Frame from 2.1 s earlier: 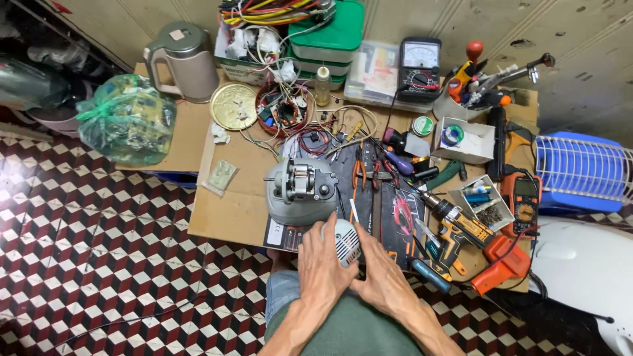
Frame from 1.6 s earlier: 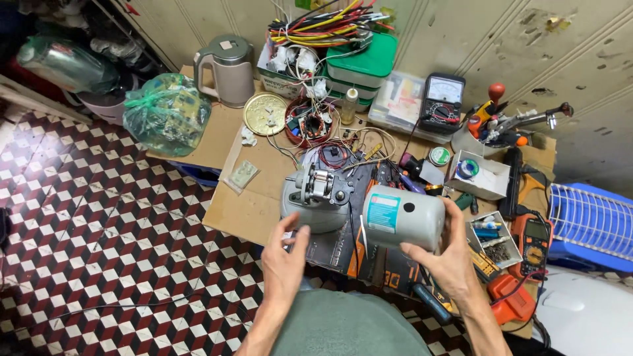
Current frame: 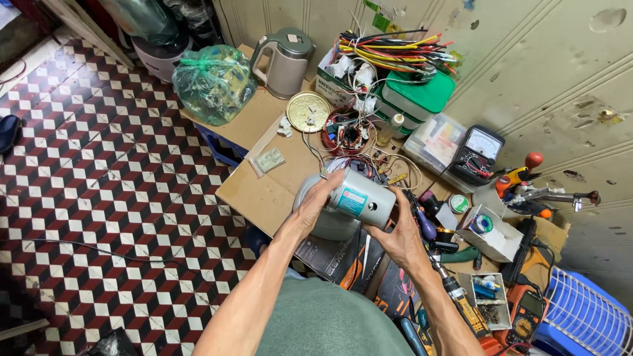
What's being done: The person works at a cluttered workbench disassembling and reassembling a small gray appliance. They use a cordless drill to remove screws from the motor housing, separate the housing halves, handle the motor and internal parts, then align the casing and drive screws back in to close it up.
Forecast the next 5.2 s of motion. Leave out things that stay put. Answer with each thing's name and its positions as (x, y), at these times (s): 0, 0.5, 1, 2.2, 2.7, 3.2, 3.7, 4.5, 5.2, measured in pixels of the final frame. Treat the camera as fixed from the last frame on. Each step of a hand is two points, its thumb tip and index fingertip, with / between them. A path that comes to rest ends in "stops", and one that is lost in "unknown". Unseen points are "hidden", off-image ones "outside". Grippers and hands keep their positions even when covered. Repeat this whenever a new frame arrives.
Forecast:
gray fan body with base and motor: (331, 217) (329, 219) (331, 215) (331, 210) (330, 208) (329, 211) (329, 208) (337, 205) (323, 194)
left hand: (339, 174)/(348, 173) (348, 193)/(342, 174) (346, 191)/(345, 173) (343, 179)/(347, 174) (344, 175)/(348, 176) (343, 176)/(348, 176) (336, 166)/(348, 175) (330, 164)/(338, 171) (393, 214)/(359, 164)
right hand: (366, 230)/(393, 186) (367, 230)/(393, 186) (367, 231)/(393, 187) (361, 230)/(387, 187) (363, 230)/(387, 188) (361, 231)/(387, 189) (358, 231)/(383, 188) (357, 222)/(397, 177) (351, 213)/(349, 200)

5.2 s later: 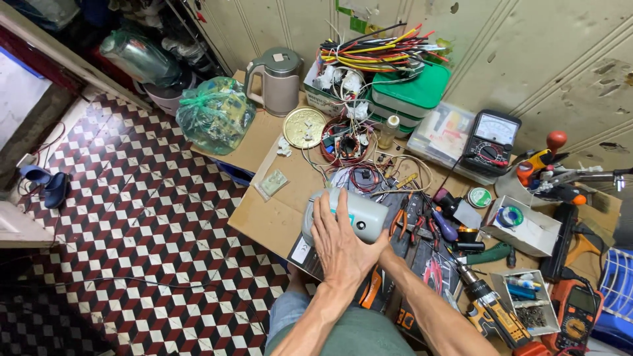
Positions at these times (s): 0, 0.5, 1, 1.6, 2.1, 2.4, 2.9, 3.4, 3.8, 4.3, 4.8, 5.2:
gray vented motor cover with teal label: (360, 216) (313, 217) (344, 238) (350, 242) (360, 242) (359, 244) (356, 247) (355, 247) (361, 243) (361, 242) stops
gray fan body with base and motor: (316, 220) (403, 248) (416, 290) (418, 293) (429, 294) (431, 294) (412, 297) (407, 291) (409, 282) (418, 288) stops
left hand: (383, 233)/(337, 190) (298, 215)/(292, 193) (331, 239)/(337, 219) (339, 238)/(344, 226) (348, 241)/(354, 226) (348, 242)/(352, 228) (345, 243)/(349, 231) (344, 243)/(347, 230) (350, 238)/(356, 229) stops
right hand: (354, 230)/(350, 217) (354, 248)/(359, 227) (373, 276)/(381, 260) (375, 278)/(382, 263) (386, 277)/(394, 262) (385, 275)/(398, 262) (424, 294)/(428, 297) (426, 277)/(430, 277) (420, 260)/(428, 261) (366, 246)/(365, 245) (356, 235)/(359, 235) (353, 233)/(358, 230)

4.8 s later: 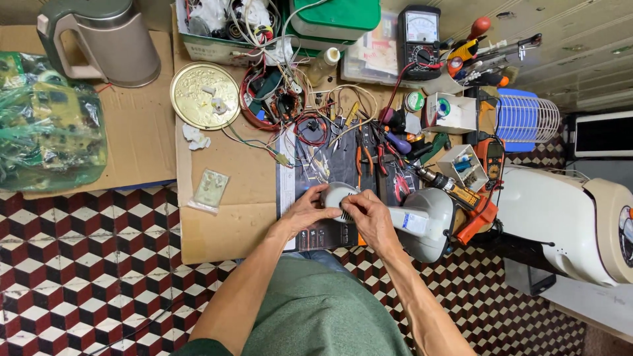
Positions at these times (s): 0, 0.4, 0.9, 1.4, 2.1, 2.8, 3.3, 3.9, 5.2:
yellow and black cordless drill: (459, 194) (459, 194) (459, 194) (459, 194) (459, 194) (459, 210) (587, 327) (413, 299) (391, 282)
right hand: (346, 206)/(345, 203) (342, 206)/(343, 199) (352, 217)/(347, 204) (353, 224)/(341, 203) (449, 219)/(445, 210) (444, 223)/(445, 222) (588, 336)/(582, 316) (383, 316)/(401, 296) (364, 299)/(375, 280)

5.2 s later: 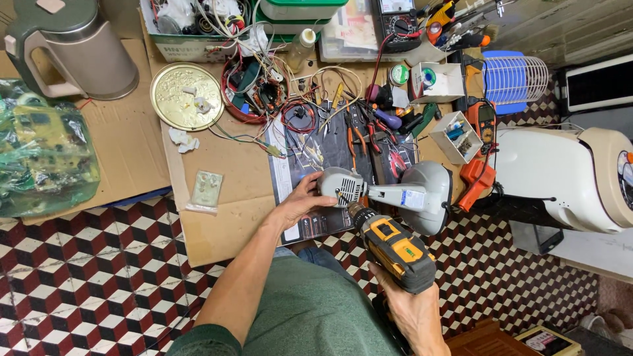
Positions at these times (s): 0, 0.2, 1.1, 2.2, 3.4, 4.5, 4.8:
gray fan body with base and motor: (410, 198) (410, 197) (409, 195) (408, 194) (407, 195) (410, 192) (420, 183)
yellow and black cordless drill: (398, 252) (398, 251) (375, 239) (369, 235) (369, 227) (372, 218) (443, 237)
right hand: (374, 272)/(382, 253) (375, 270)/(381, 251) (364, 258)/(370, 245) (358, 256)/(375, 204) (362, 245)/(368, 203) (363, 235)/(372, 202) (413, 266)/(418, 233)

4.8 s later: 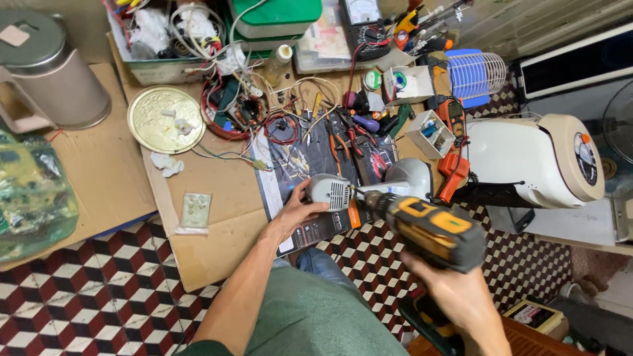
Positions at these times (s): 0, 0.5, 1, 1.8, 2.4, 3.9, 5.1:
gray vented motor cover with teal label: (329, 193) (324, 198) (284, 231) (350, 195) (331, 195) (337, 201) (352, 193)
gray fan body with base and motor: (402, 183) (392, 193) (355, 191) (349, 164) (301, 191) (295, 189) (339, 167)
yellow and black cordless drill: (430, 232) (512, 196) (431, 161) (420, 160) stops
left hand: (326, 207)/(309, 181) (321, 199)/(302, 186) (282, 246)/(248, 228) (379, 197)/(337, 196) (318, 221)/(298, 214) (292, 214)/(279, 194) (364, 213)/(363, 200)
right hand: (406, 265)/(407, 232) (486, 208)/(485, 197) (424, 170)/(415, 166) (369, 208)/(360, 166) (356, 223)/(353, 162) (367, 210)/(360, 170) (368, 190)/(365, 176)

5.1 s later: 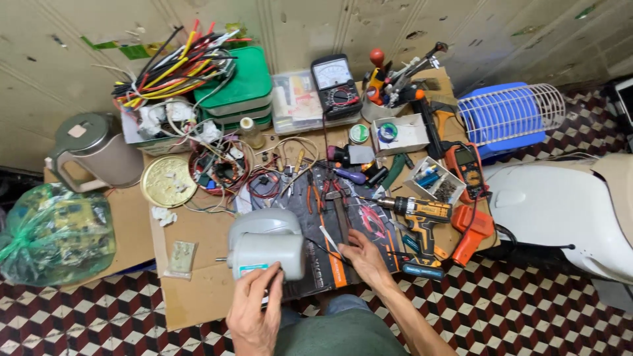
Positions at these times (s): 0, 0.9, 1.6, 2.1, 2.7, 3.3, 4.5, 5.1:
gray vented motor cover with teal label: (269, 257) (278, 246) (269, 251) (268, 253) (266, 258) (262, 258) (288, 244) (282, 253)
gray fan body with base and motor: (263, 231) (285, 216) (267, 214) (262, 218) (263, 228) (241, 241) (227, 236) (236, 230)
left hand: (279, 277)/(273, 265) (268, 268)/(261, 260) (277, 278)/(265, 273) (276, 281)/(269, 280) (276, 278)/(267, 276) (272, 281)/(265, 272) (157, 187)/(151, 182) (155, 165)/(149, 158)
right hand: (341, 246)/(349, 230) (374, 239)/(373, 233) (305, 265)/(293, 227) (294, 286)/(283, 225) (293, 290)/(283, 228) (289, 285)/(278, 223) (295, 255)/(311, 219) (316, 263)/(338, 235)

